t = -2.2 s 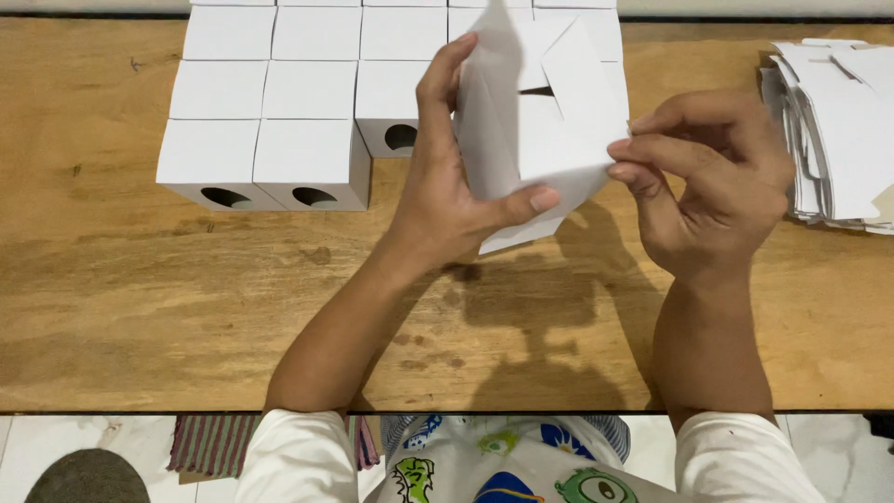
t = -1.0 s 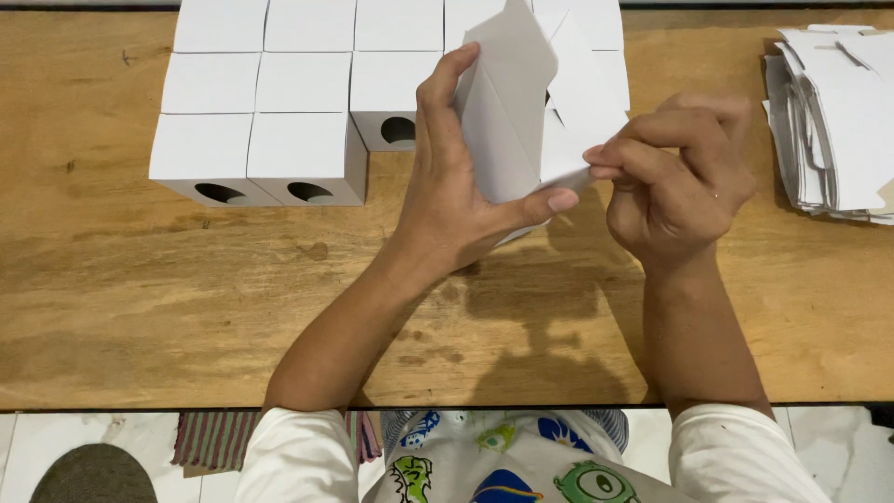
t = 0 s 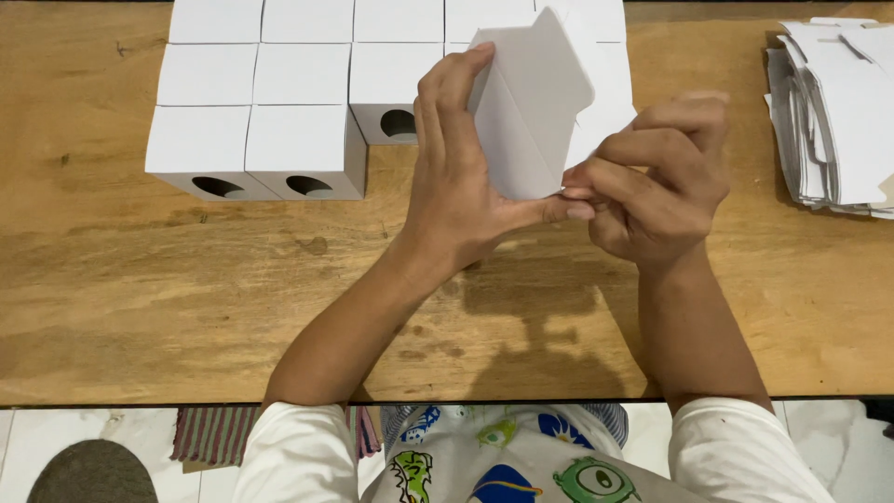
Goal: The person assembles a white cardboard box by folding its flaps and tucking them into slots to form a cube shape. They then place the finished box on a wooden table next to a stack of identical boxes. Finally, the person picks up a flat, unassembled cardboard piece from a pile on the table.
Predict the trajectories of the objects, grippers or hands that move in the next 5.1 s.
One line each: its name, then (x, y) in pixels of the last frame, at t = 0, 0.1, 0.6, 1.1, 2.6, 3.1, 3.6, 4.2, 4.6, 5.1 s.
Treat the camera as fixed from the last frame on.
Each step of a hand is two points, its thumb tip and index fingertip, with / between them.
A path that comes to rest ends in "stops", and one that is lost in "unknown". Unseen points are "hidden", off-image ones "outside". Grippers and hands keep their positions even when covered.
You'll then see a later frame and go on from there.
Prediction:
white cardboard box with round hole: (542, 119) (543, 119) (533, 106) (533, 105) (586, 80) (593, 81) (563, 86) (555, 81) (579, 77) (563, 91)
left hand: (589, 211)/(483, 50) (591, 217)/(483, 47) (568, 187)/(443, 30) (570, 190)/(440, 35) (540, 175)/(448, 17) (558, 157)/(476, 27) (532, 145)/(458, 57) (528, 131)/(465, 49) (548, 149)/(479, 20) (532, 144)/(473, 30)
right hand: (588, 177)/(568, 170) (579, 188)/(564, 174) (615, 129)/(615, 141) (658, 129)/(637, 134) (645, 185)/(733, 39) (631, 155)/(734, 45) (582, 138)/(667, 70) (582, 129)/(660, 51) (618, 126)/(714, 6) (606, 134)/(632, 64)

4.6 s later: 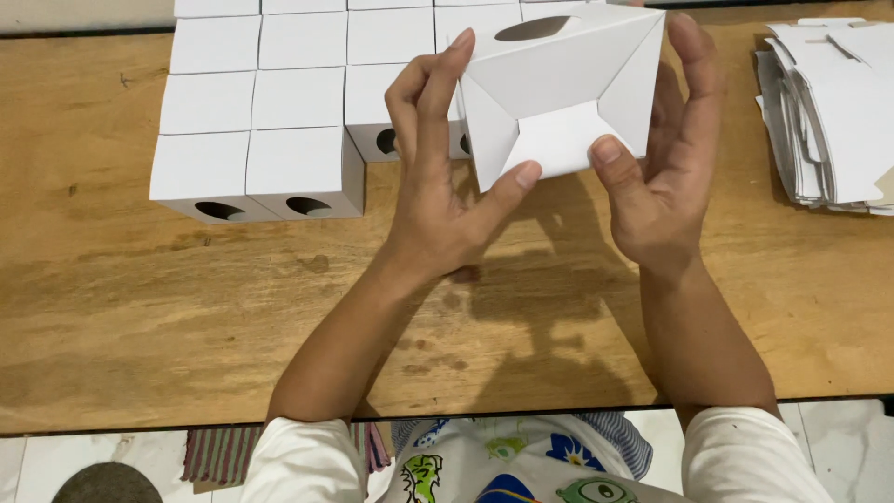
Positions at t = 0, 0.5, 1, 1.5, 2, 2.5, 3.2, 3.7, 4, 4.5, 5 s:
white cardboard box with round hole: (559, 95) (544, 109) (538, 129) (532, 155) (545, 174) (539, 162) (560, 175) (551, 173) stops
left hand: (533, 165)/(460, 46) (518, 160)/(454, 55) (558, 215)/(494, 80) (517, 185)/(502, 124) (532, 207)/(519, 141) (537, 199)/(517, 132) (500, 185)/(499, 165) (491, 179)/(490, 175) (485, 173)/(483, 167) (502, 184)/(497, 177) (520, 181)/(507, 180)
right hand: (600, 140)/(686, 23) (589, 148)/(611, 80) (605, 129)/(595, 86) (632, 158)/(629, 102) (640, 179)/(645, 155) (645, 142)/(642, 146) (680, 136)/(668, 146) (661, 143)/(654, 148) (645, 167)/(639, 151) (643, 164)/(639, 149) (625, 167)/(619, 153)

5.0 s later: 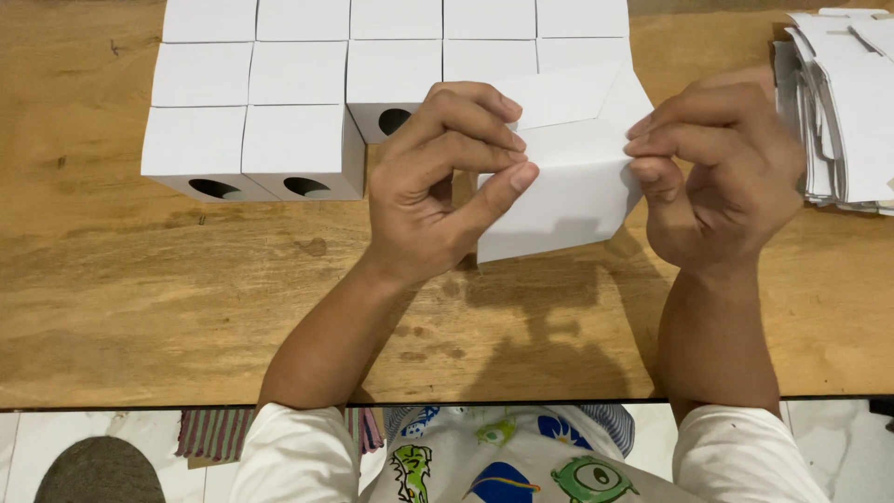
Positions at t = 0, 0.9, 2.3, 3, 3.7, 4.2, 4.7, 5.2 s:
white cardboard box with round hole: (563, 162) (559, 166) (552, 151) (590, 151) (559, 187) (528, 214) (501, 212) (512, 228)
left hand: (536, 169)/(522, 168) (553, 176)/(542, 166) (565, 183)/(560, 176) (556, 266)/(541, 110) (471, 115)/(506, 132) (480, 216)/(481, 175) (485, 291)/(446, 168) (511, 315)/(461, 176)
right hand: (648, 158)/(640, 142) (616, 161)/(617, 149) (582, 186)/(571, 170) (708, 173)/(651, 61) (606, 147)/(579, 105) (565, 245)/(558, 232) (523, 258)/(547, 229) (522, 290)/(554, 233)

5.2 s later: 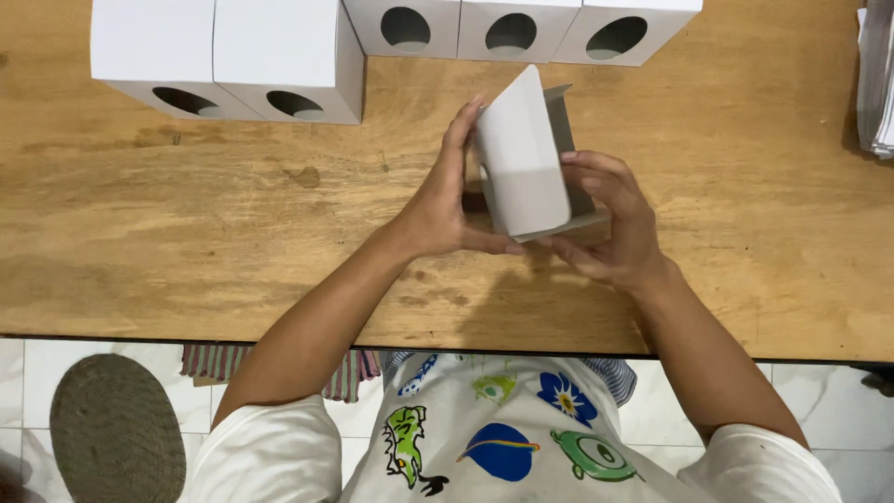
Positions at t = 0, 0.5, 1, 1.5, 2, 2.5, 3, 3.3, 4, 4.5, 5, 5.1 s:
left hand: (521, 266)/(474, 101) (536, 271)/(483, 120) (529, 246)/(431, 108) (517, 257)/(443, 115) (516, 258)/(448, 125) (518, 261)/(460, 132) (522, 248)/(475, 135) stops
right hand: (534, 240)/(581, 176) (534, 233)/(554, 232) (541, 247)/(539, 203) (535, 230)/(548, 203) (517, 239)/(535, 203) (535, 232)/(540, 221) (564, 217)/(546, 226) (550, 231)/(555, 215) (579, 216)/(575, 218) (575, 226)/(570, 219) (571, 224)/(567, 224) (570, 220)/(568, 224)

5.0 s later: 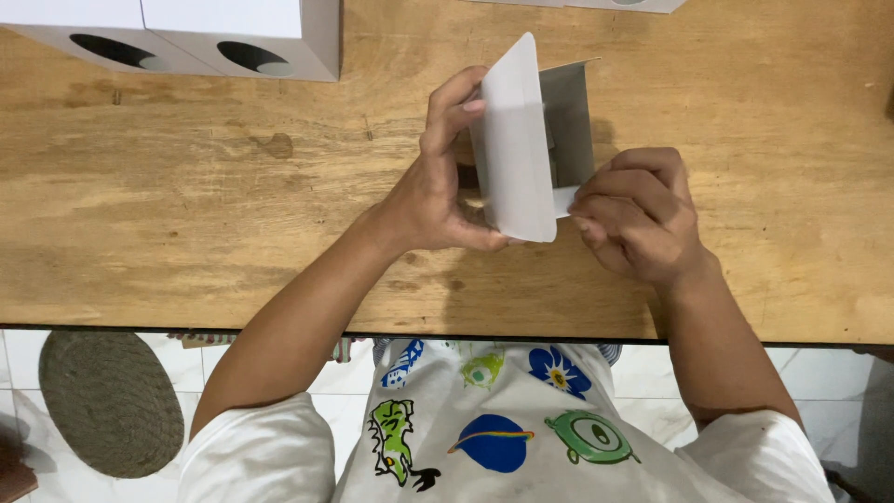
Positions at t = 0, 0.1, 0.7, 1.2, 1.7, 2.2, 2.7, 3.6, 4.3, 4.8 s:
white cardboard box with round hole: (531, 142) (531, 142) (536, 148) (535, 152) (537, 151) (537, 147) (537, 147) (543, 157) (531, 168) (526, 172)
left hand: (522, 238)/(481, 103) (520, 239)/(481, 105) (520, 245)/(476, 106) (518, 251)/(476, 109) (518, 260)/(476, 110) (516, 256)/(476, 112) (511, 259)/(481, 112) (520, 248)/(484, 128) (471, 223)/(481, 118) (451, 162)/(486, 101)
right hand: (586, 214)/(581, 211) (585, 208)/(581, 210) (578, 213)/(575, 212) (555, 222)/(560, 216) (552, 226)/(547, 217) (549, 237)/(545, 220) (533, 224)/(560, 239) (514, 254)/(539, 216) (500, 260)/(515, 221) (595, 259)/(606, 180)

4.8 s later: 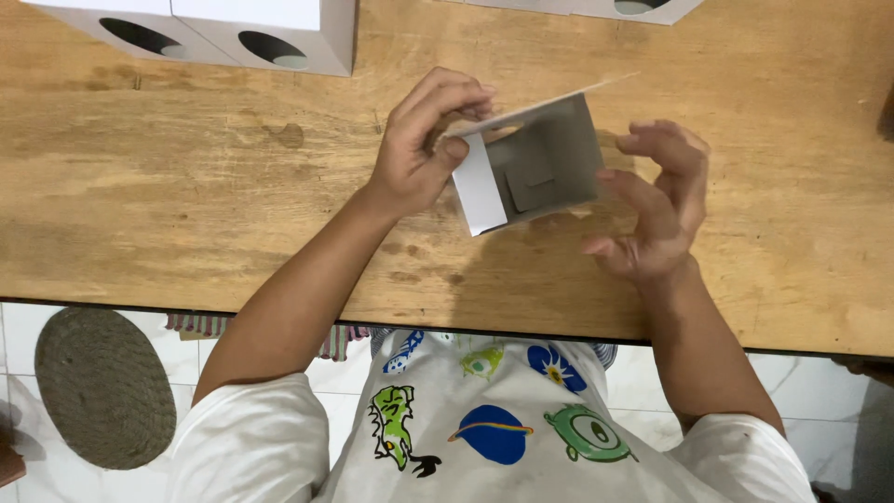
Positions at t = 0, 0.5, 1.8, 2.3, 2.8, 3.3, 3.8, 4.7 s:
white cardboard box with round hole: (528, 162) (494, 173) (528, 119) (530, 116) stops
left hand: (457, 148)/(493, 94) (439, 99)/(442, 105) (515, 196)/(489, 176) (513, 194)/(491, 174) (518, 192)/(489, 185) (518, 195)/(498, 186) (518, 193)/(503, 187) (533, 189)/(529, 189)
right hand: (591, 249)/(604, 175) (557, 277)/(551, 194) (596, 180)/(556, 176) (587, 164)/(568, 167) (584, 165)/(564, 172) (589, 183)/(557, 179) (574, 166)/(557, 173) (547, 186)/(552, 183)

